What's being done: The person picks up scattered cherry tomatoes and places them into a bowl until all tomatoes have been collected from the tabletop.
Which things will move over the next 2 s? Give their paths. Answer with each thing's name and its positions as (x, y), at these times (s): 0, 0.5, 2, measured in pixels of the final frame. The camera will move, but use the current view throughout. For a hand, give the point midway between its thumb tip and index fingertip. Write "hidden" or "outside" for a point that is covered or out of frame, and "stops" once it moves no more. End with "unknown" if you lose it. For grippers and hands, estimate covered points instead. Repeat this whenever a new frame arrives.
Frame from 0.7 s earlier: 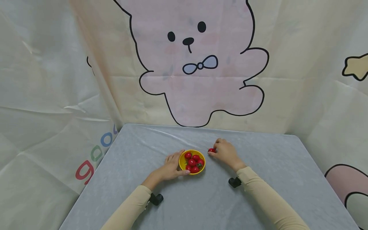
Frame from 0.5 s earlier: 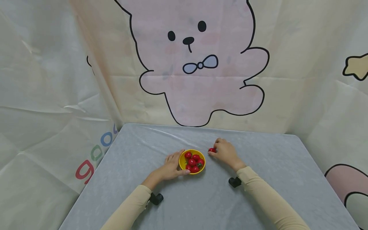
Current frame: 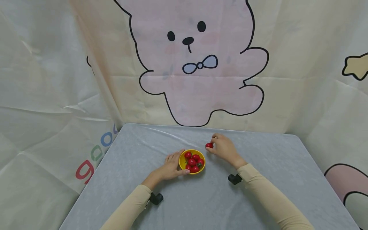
red cherry tomato: (209, 146) (199, 146) (185, 160)
right hand: (211, 148) (201, 150) (185, 162)

